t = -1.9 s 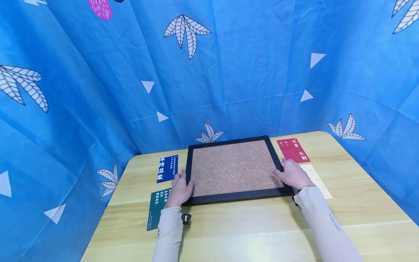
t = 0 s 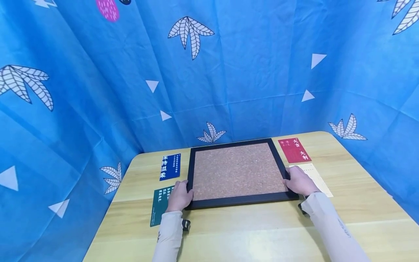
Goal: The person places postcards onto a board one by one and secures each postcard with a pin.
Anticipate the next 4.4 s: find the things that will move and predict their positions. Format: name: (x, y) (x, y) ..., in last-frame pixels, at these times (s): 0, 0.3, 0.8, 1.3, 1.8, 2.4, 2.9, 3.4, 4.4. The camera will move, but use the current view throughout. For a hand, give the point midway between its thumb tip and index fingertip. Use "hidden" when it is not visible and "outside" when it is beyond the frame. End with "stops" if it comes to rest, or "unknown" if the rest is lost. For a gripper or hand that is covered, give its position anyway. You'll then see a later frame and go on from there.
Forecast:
black-framed cork board: (236, 172) (237, 174) (238, 178) (239, 183) (239, 184) stops
left hand: (187, 185) (187, 188) (186, 193) (186, 198) (185, 200) (185, 202) (181, 187) (187, 191) (187, 191)
right hand: (282, 179) (284, 181) (286, 185) (290, 187) (291, 189) (292, 192) (292, 191) (291, 192) (304, 157)

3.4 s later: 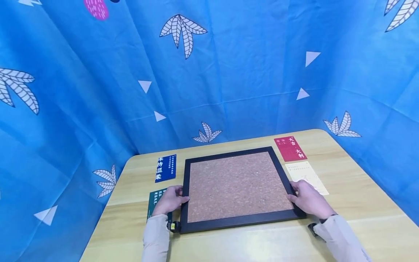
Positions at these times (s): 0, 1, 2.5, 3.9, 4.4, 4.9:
right hand: (287, 191) (300, 156) (300, 152) (296, 157) (300, 156) (301, 153)

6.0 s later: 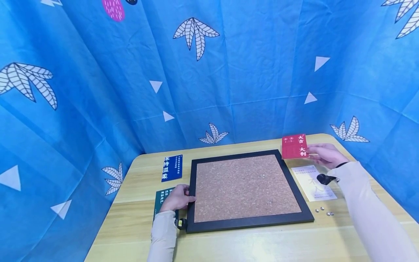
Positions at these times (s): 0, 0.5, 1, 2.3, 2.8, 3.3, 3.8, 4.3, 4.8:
red postcard: (295, 146) (282, 145) (272, 146) (248, 159) (239, 166) (236, 171) (234, 173) stops
right hand: (306, 148) (292, 147) (282, 148) (257, 160) (248, 167) (245, 173) (243, 175) (240, 175) (239, 175)

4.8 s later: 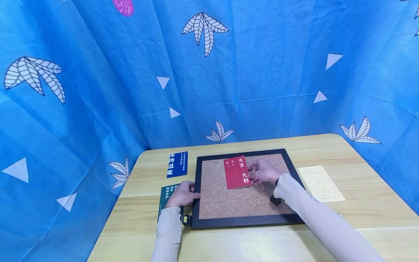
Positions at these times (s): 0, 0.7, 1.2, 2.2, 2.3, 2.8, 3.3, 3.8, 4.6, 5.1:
red postcard: (237, 172) (231, 174) (226, 175) (219, 176) stops
left hand: (195, 190) (195, 190) (195, 190) (195, 190) (195, 190) (195, 190) (195, 190) (195, 190) (194, 180) (206, 180)
right hand: (245, 173) (239, 174) (235, 173) (227, 175) stops

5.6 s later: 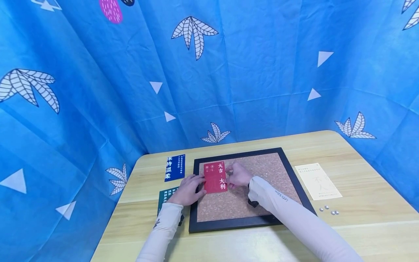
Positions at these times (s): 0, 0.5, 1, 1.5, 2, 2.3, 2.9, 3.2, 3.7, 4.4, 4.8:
right hand: (224, 178) (224, 178) (232, 176) (253, 175) (278, 177) (295, 182) (315, 194) (323, 200) (325, 209) (328, 213) (330, 215)

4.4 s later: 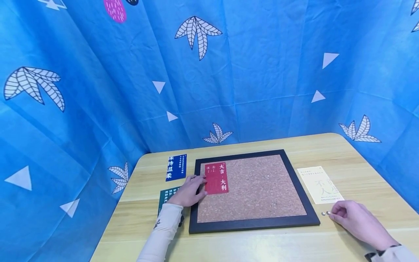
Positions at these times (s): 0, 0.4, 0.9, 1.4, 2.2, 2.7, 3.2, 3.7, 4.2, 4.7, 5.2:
silver thumbtack: (335, 216) (334, 216) (332, 214) (327, 205) (307, 194) (289, 185) (276, 178) (264, 173) (255, 169) (245, 165) (238, 163)
right hand: (329, 217) (332, 219) (333, 215) (327, 207) (306, 196) (289, 188) (276, 178) (264, 175) (255, 171) (243, 166) (236, 165)

